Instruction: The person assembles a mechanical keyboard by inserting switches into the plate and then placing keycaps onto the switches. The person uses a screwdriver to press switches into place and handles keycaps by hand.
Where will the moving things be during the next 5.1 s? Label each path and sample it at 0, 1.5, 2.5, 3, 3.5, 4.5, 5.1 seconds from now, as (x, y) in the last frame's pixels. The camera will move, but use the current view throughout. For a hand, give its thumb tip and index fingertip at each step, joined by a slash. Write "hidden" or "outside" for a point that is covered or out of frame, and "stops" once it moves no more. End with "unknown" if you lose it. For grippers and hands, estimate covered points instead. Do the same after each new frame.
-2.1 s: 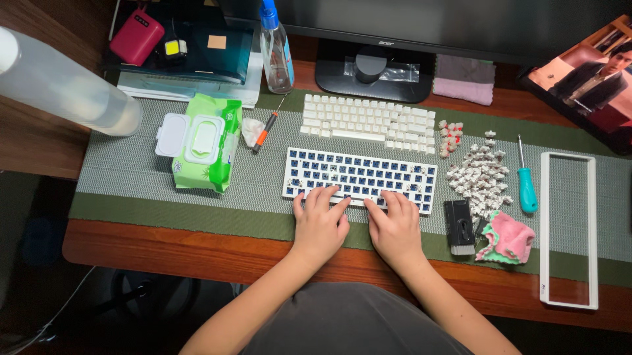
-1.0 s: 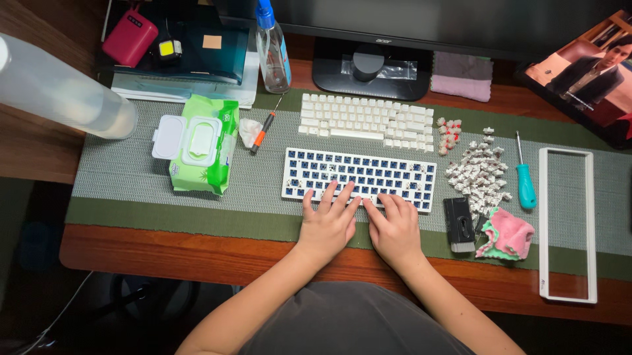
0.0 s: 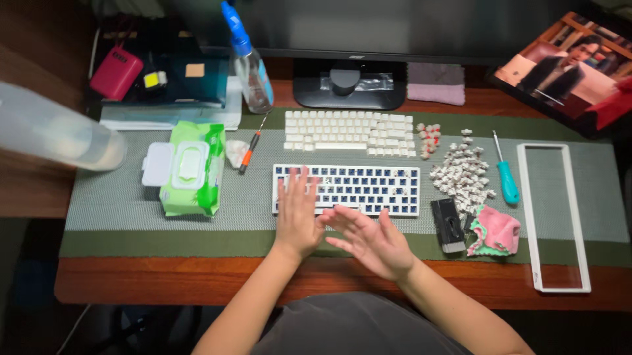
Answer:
wire keycap puller with gray handle: (469, 224) (473, 231) (367, 229) stops
keyboard switch with red stem: hidden hidden hidden hidden (399, 207) (327, 230) (320, 184)
left hand: (335, 219)/(328, 191) (337, 214)/(344, 208) (336, 203)/(339, 197) (357, 189)/(361, 183) (370, 216)/(372, 201) (314, 236)/(315, 226) (282, 195)/(282, 184)
right hand: (382, 206)/(332, 206) (484, 206)/(486, 208) (426, 183)/(425, 178) (435, 151)/(440, 143) (403, 209)/(394, 207) (334, 226)/(327, 230) (327, 182)/(325, 187)

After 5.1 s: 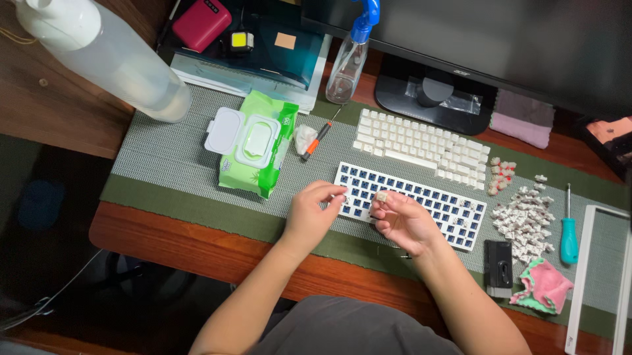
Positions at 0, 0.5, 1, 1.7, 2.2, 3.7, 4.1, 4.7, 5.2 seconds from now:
keyboard switch with red stem: (381, 197) (369, 207) (365, 205) (356, 170) (354, 168) (357, 196) stops
left hand: (341, 199)/(344, 188) (365, 203)/(371, 210) (362, 210)/(365, 203) (340, 187)/(339, 176) (339, 187)/(338, 177) (357, 206)/(355, 192) (356, 199)/(354, 187) (356, 201)/(351, 188) (353, 199)/(349, 190)
right hand: (389, 197)/(385, 202) (376, 211)/(370, 204) (371, 212)/(368, 205) (357, 172)/(358, 166) (356, 171)/(357, 164) (367, 201)/(365, 198) (363, 201)/(358, 196) (367, 196)/(358, 197) (363, 198)/(354, 200)

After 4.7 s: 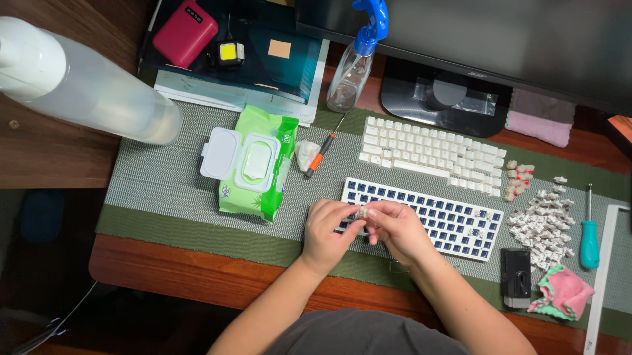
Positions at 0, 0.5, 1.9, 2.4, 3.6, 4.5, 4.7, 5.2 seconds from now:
keyboard switch with red stem: (362, 212) (359, 213) (355, 185) (353, 184) (352, 189) stops
left hand: (361, 221)/(356, 209) (358, 219)/(354, 211) (346, 208)/(343, 191) (345, 208)/(343, 190) (344, 206)/(342, 188) (344, 189)/(343, 189) (346, 188)/(343, 190) (344, 184)/(346, 184)
right hand: (372, 211)/(363, 212) (368, 213)/(358, 215) (354, 190)/(356, 183) (353, 188)/(354, 182) (359, 197)/(362, 175) (360, 186)/(361, 185) (361, 186)/(362, 185) (356, 194)/(356, 185)

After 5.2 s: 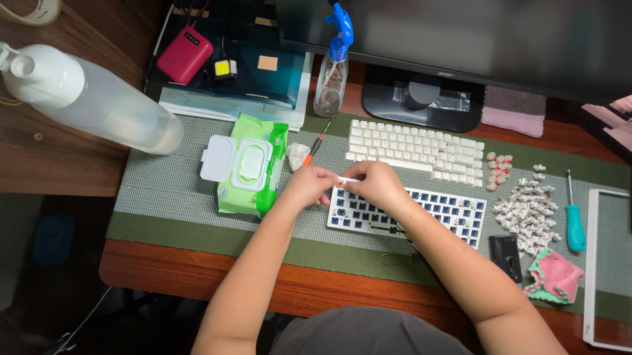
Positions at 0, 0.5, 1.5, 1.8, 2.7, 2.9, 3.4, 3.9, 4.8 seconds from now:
keyboard switch with red stem: hidden hidden hidden hidden (433, 219) (415, 218) (421, 236) (413, 242) (404, 240)
left hand: (335, 180)/(338, 181) (341, 184)/(343, 181) (332, 183)/(333, 178) (333, 186)/(333, 177) (332, 186)/(331, 171) (331, 189)/(331, 172) (388, 228)/(392, 221) (404, 241)/(408, 230) (396, 242)/(401, 237)
right hand: (346, 187)/(346, 180) (359, 181)/(361, 162) (498, 220)/(501, 209) (493, 199)/(498, 191) (438, 222)/(437, 212) (420, 223)/(417, 211) (418, 240)/(430, 217) (418, 246)/(431, 234) (409, 249)/(415, 237)

